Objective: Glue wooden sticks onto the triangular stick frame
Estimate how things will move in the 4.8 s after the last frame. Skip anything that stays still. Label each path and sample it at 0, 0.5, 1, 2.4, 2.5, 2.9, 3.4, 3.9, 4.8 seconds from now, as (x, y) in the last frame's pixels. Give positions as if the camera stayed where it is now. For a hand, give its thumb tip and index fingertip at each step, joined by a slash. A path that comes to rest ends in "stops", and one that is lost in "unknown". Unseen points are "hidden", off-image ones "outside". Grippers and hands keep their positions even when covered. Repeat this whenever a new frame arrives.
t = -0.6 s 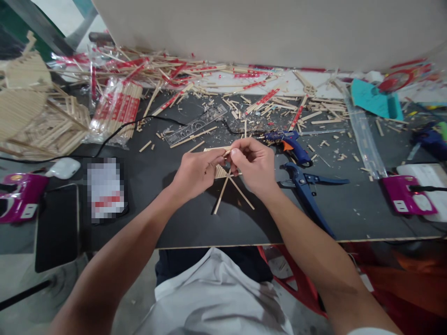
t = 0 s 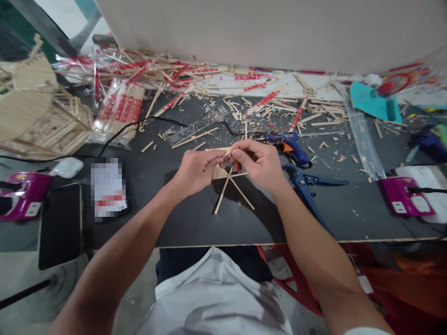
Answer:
blue hot glue gun: (287, 144) (286, 141) (299, 124) (255, 148) (254, 148) (255, 147) (255, 147) (286, 140) (276, 148)
short wooden stick: (228, 154) (203, 136) (205, 140) stops
left hand: (220, 157)/(225, 168) (204, 142)/(207, 127) (207, 145)/(208, 134) stops
right hand: (232, 152)/(228, 155) (269, 147)/(293, 139) (285, 136)/(301, 132) (254, 160)/(257, 155) (254, 160)/(258, 155) (254, 160)/(258, 156) (254, 160)/(257, 154) (277, 152)/(283, 146) (277, 156)/(272, 149)

